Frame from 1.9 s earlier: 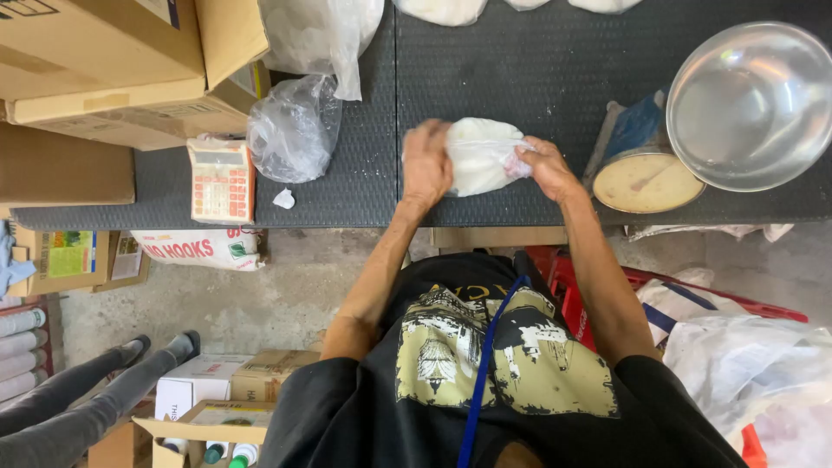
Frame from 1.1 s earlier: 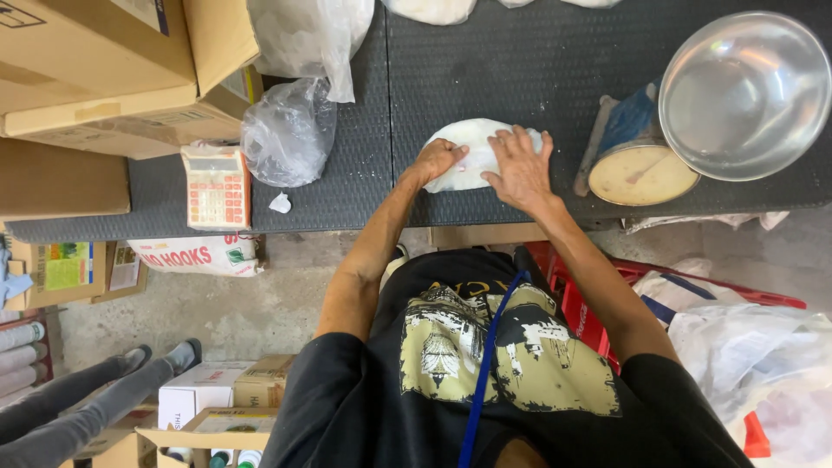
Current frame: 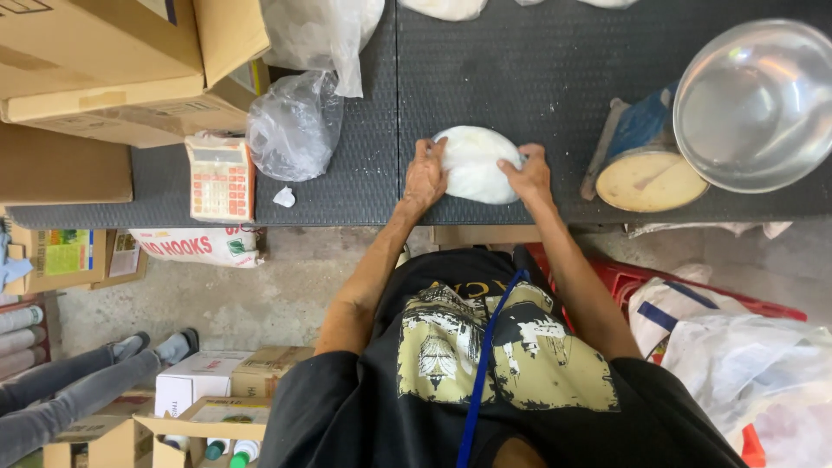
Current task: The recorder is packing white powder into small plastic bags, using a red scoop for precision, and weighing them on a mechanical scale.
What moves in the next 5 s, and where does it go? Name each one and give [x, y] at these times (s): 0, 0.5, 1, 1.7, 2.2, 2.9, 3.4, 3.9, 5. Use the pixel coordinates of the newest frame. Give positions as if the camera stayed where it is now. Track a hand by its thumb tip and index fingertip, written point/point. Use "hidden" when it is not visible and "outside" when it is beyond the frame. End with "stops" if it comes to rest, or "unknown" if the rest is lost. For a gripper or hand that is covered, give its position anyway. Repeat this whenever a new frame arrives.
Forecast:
left hand: [443, 171]/[443, 138] [445, 163]/[443, 154] [454, 152]/[448, 160] [463, 155]/[466, 147] [460, 158]/[465, 140] [500, 148]/[504, 155] [497, 162]/[496, 145] [497, 141]/[499, 143] [484, 151]/[490, 136]
right hand: [501, 160]/[523, 149] [487, 148]/[491, 153] [517, 154]/[521, 150] [526, 153]/[522, 152] [537, 155]/[530, 150] [557, 119]/[551, 104] [510, 122]/[497, 127] [496, 122]/[503, 115] [501, 124]/[491, 130]

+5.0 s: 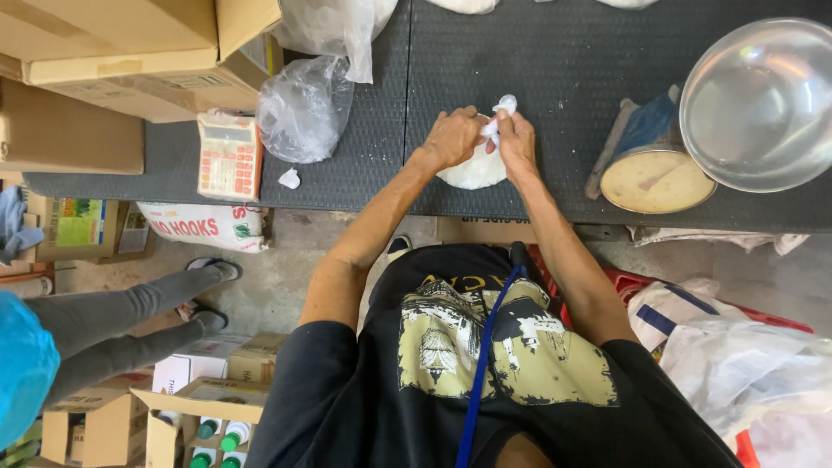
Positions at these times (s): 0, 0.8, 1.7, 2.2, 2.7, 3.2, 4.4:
left hand: [480, 140]/[487, 125] [474, 141]/[485, 133] [454, 113]/[460, 112] [454, 113]/[459, 112] [487, 123]/[489, 119] [473, 127]/[469, 95] [489, 118]/[486, 119]
right hand: [498, 113]/[489, 119] [498, 137]/[490, 134] [498, 169]/[492, 165] [508, 191]/[506, 184] [479, 151]/[487, 147] [513, 163]/[509, 146] [493, 162]/[486, 158]

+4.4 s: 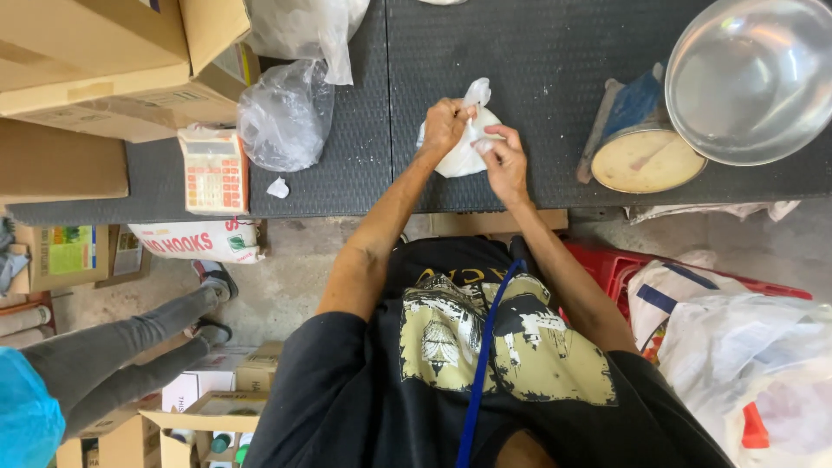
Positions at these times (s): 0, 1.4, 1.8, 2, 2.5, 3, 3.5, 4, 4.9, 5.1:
small bag of white powder: [463, 143] [464, 141] [462, 138] [465, 137] [459, 140] [460, 139] [462, 134] [456, 134] [478, 142] [477, 133]
left hand: [473, 109]/[470, 111] [474, 127]/[477, 122] [473, 131]/[470, 129] [470, 123]/[469, 137] [470, 139]/[473, 141] [478, 146]/[478, 138] [466, 152]/[465, 156] [475, 145]/[480, 151] [320, 135]/[314, 123] [347, 109]/[351, 102]
right hand: [480, 153]/[472, 149] [483, 131]/[491, 126] [485, 143]/[495, 121] [486, 155]/[497, 112] [482, 153]/[491, 130] [481, 139]/[493, 125] [488, 145]/[479, 125] [476, 139]/[468, 128] [507, 123]/[498, 128] [495, 148]/[502, 141]

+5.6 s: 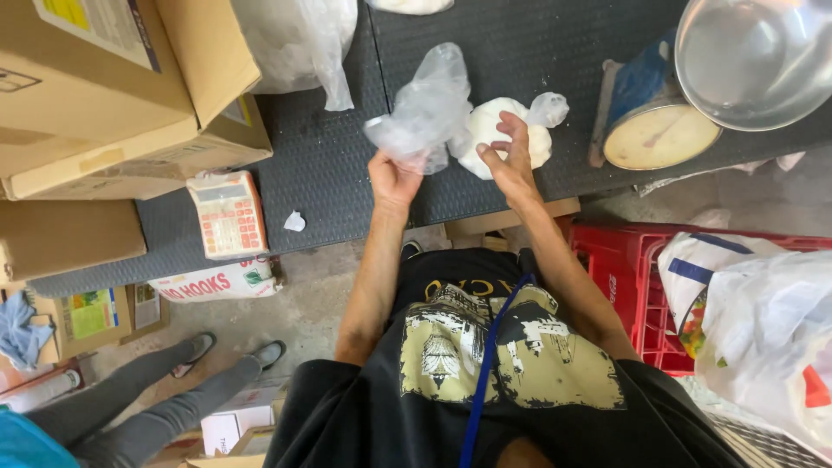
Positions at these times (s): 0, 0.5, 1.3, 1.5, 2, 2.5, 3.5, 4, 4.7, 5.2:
crumpled clear plastic bag: [424, 110] [433, 125] outside stops
large translucent white bag of bags: [299, 42] [299, 42] [328, 10] [349, 30] [380, 57] [370, 64] [366, 52] [376, 81] [383, 79] [395, 79]
left hand: [394, 141]/[404, 120] [419, 157]/[424, 153] [358, 87]/[354, 73] [405, 119]/[412, 102] [335, 63]/[321, 36] [312, 64]/[318, 44] [321, 57]/[276, 0] [315, 78]/[313, 29] [343, 99]/[345, 47] [358, 67]/outside
right hand: [480, 149]/[500, 117] [461, 160]/[474, 120] [437, 93]/[463, 51] [408, 88]/[416, 76] [467, 44]/[473, 33] [410, 93]/[412, 86] [355, 60]/[367, 30] [397, 146]/[395, 129] [380, 108]/[387, 97] [436, 95]/[426, 89]

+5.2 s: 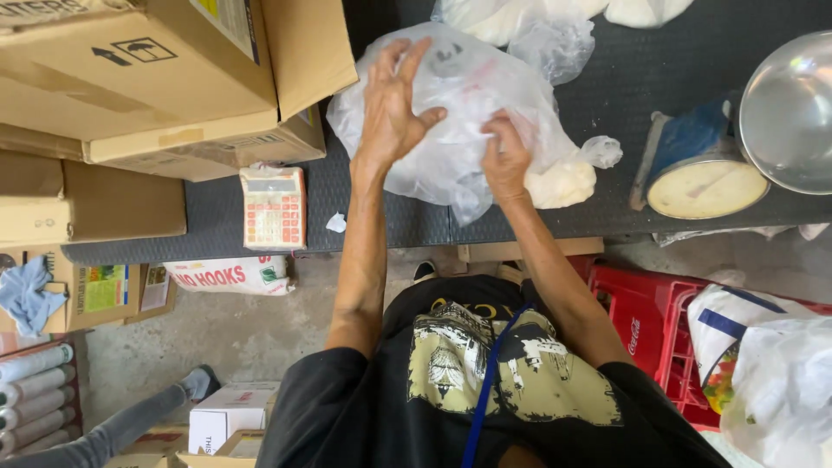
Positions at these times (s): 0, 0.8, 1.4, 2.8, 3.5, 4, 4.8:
large translucent white bag of bags: [445, 114] [422, 110] [424, 112] [432, 112] [418, 100] [391, 47] [417, 78]
clear plastic bag: hidden hidden hidden [557, 143] [579, 180] [574, 183] [547, 195]
left hand: [434, 106]/[424, 41] [432, 145]/[420, 140] [414, 155]/[402, 149] [440, 153]/[438, 148] [441, 154]/[448, 143] [411, 95]/[398, 70] [541, 154]/[530, 160]
right hand: [493, 137]/[486, 130] [449, 121]/[455, 115] [445, 116]/[465, 98] [610, 143]/[595, 130] [669, 171]/[654, 154] [649, 179]/[636, 161] [620, 165]/[623, 158]

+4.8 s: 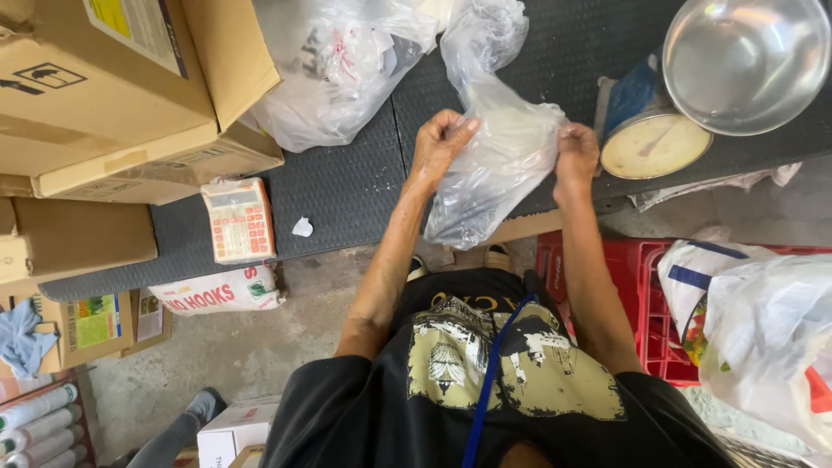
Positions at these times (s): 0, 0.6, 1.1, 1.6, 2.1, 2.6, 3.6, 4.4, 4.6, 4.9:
small bag of white powder: [512, 135] [512, 135] [512, 135] [512, 135] [512, 135] [512, 135] [512, 135] [512, 135] [512, 135] [502, 150]
clear plastic bag: [494, 169] [516, 178] [491, 184] [491, 168] [504, 177] [493, 169] [493, 174] [455, 179] [436, 182] [436, 183]
left hand: [477, 127]/[468, 135] [484, 166]/[476, 163] [445, 149]/[453, 136] [454, 136]/[461, 129] [479, 189]/[481, 175] [441, 155]/[453, 138] [456, 152]/[460, 150] [420, 177]/[417, 166] [409, 183]/[399, 172] [412, 188]/[400, 176]
right hand: [563, 133]/[566, 126] [529, 161]/[531, 159] [527, 205]/[527, 190] [569, 166]/[565, 177] [561, 148]/[548, 150] [552, 157]/[543, 157] [564, 169]/[548, 167] [491, 203]/[483, 172] [533, 178]/[539, 149] [513, 174]/[519, 129]

